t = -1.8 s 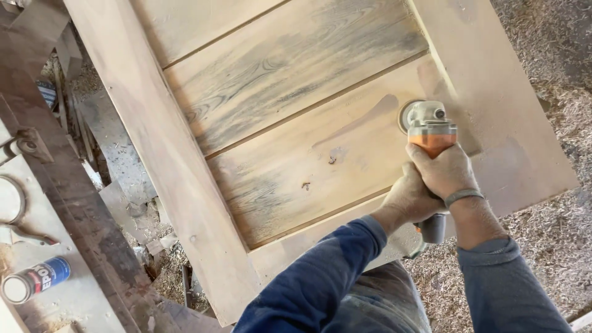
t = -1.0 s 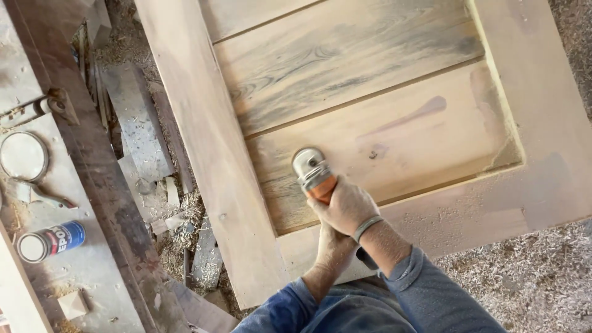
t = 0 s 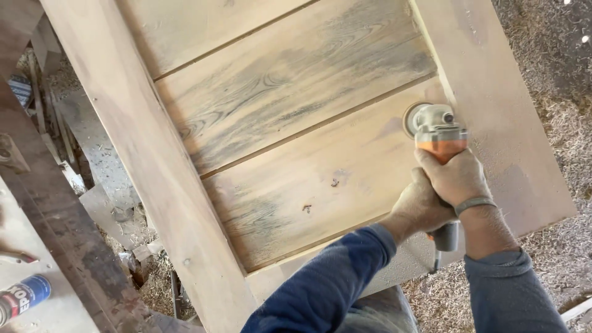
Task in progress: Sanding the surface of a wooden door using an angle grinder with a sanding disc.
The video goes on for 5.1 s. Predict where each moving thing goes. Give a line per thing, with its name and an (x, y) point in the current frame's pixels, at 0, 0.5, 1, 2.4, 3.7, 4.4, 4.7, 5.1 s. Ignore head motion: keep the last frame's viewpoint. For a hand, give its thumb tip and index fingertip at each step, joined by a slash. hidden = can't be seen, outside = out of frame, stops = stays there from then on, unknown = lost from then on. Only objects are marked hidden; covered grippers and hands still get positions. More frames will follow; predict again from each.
orange and gray angle grinder: (442, 155) (363, 181) (346, 206) (243, 224) (250, 209) (280, 199) (329, 175) (383, 150)
left hand: (467, 212)/(428, 175) (399, 236)/(363, 196) (397, 240)/(388, 221) (295, 243)/(283, 228) (297, 242)/(264, 213) (325, 231)/(307, 206) (375, 215)/(347, 184) (411, 209)/(375, 172)
right hand: (415, 157)/(437, 157) (343, 187)/(357, 184) (335, 217)/(353, 202) (229, 241)/(252, 214) (233, 223)/(258, 204) (264, 212)/(289, 191) (311, 188)/(333, 173) (360, 154)/(379, 155)

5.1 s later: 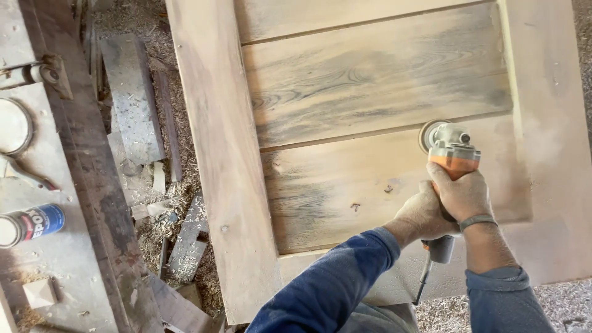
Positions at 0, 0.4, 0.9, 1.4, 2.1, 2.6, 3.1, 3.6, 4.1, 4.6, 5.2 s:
orange and gray angle grinder: (452, 169) (363, 165) (293, 175) (423, 157) (464, 190) (542, 173) (541, 245) (542, 171) (401, 193) (530, 224) (529, 265)
left hand: (465, 232)/(432, 188) (397, 216)/(366, 172) (337, 211)/(330, 195) (451, 215)/(446, 187) (491, 244)/(484, 211) (565, 243)/(554, 193) (547, 312)/(537, 255) (551, 245)/(536, 188) (428, 239)/(412, 213) (539, 295)/(526, 235) outside/(529, 277)
right hand: (430, 166)/(444, 172) (343, 170)/(360, 164) (288, 188)/(309, 173) (412, 171)/(432, 166) (461, 199)/(473, 198) (520, 172)/(530, 185) (527, 234)/(532, 250) (523, 168)/(525, 178) (408, 210)/(418, 198) (512, 220)/(519, 229) (515, 255)/(518, 268)

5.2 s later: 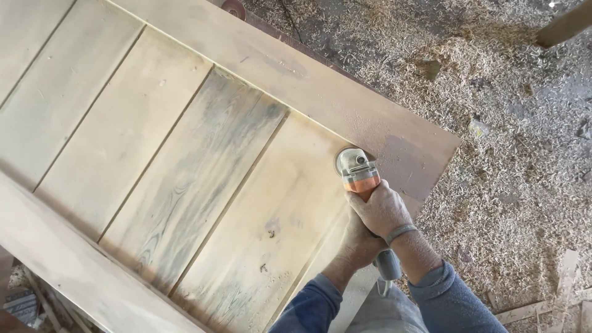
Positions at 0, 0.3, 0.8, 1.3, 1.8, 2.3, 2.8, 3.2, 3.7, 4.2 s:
orange and gray angle grinder: (364, 190) (356, 194) (309, 238) (332, 199) (327, 185) (267, 263) (311, 211) (333, 169) (271, 249) (282, 261)
left hand: (401, 238)/(373, 197) (392, 244)/(363, 201) (361, 276)/(330, 245) (379, 240)/(354, 207) (373, 222)/(337, 195) (319, 273)/(304, 257) (354, 227)/(350, 213) (375, 211)/(339, 188) (324, 269)/(297, 247) (336, 277)/(320, 262)
right hand: (349, 195)/(373, 191) (341, 198)/(359, 195) (303, 251)/(317, 235) (319, 212)/(338, 194) (314, 195)/(334, 185) (265, 280)/(273, 258) (305, 227)/(322, 205) (318, 180)/(339, 177) (263, 266)/(276, 241) (276, 279)/(286, 250)

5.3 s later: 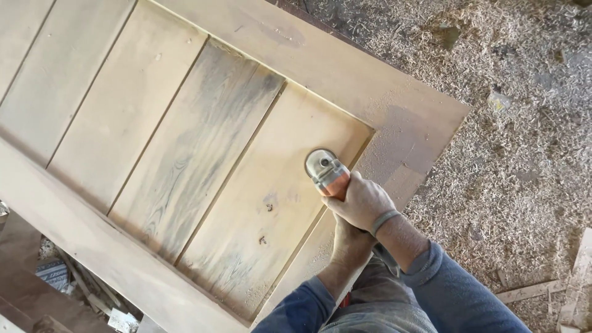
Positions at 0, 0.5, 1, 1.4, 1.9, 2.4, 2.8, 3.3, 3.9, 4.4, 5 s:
orange and gray angle grinder: (338, 188) (364, 163) (346, 195) (312, 243) (257, 297) (336, 210) (305, 209) (249, 257) (328, 150) (276, 190) (261, 287)
left hand: (391, 225)/(355, 192) (402, 213)/(369, 174) (390, 242)/(354, 207) (362, 279)/(326, 249) (318, 293)/(303, 283) (390, 237)/(374, 220) (350, 244)/(316, 222) (296, 257)/(281, 247) (369, 183)/(336, 171) (326, 210)/(289, 200) (311, 279)/(302, 270)
right hand: (327, 199)/(351, 183) (344, 169)/(370, 164) (330, 204)/(353, 194) (300, 257)/(320, 236) (255, 313)/(263, 289) (321, 228)/(336, 206) (289, 225)/(306, 212) (246, 275)/(255, 250) (312, 162)/(334, 146) (262, 207)/(280, 189) (254, 303)/(263, 274)

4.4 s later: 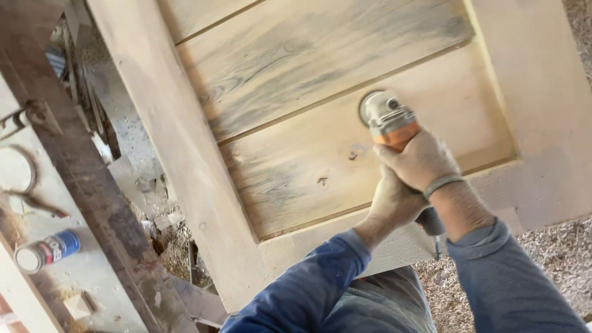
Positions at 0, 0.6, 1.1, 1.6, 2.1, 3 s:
orange and gray angle grinder: (400, 140) (312, 218) (380, 173) (263, 175) (309, 163) (458, 148)
left hand: (445, 194)/(399, 158) (372, 243)/(362, 229) (414, 232)/(378, 199) (313, 201)/(304, 185) (360, 197)/(352, 183) (273, 165)/(247, 138)
right hand: (378, 147)/(399, 141) (304, 229)/(324, 209) (356, 177)/(373, 170) (251, 190)/(275, 168) (295, 176)/(324, 158) (436, 139)/(460, 139)

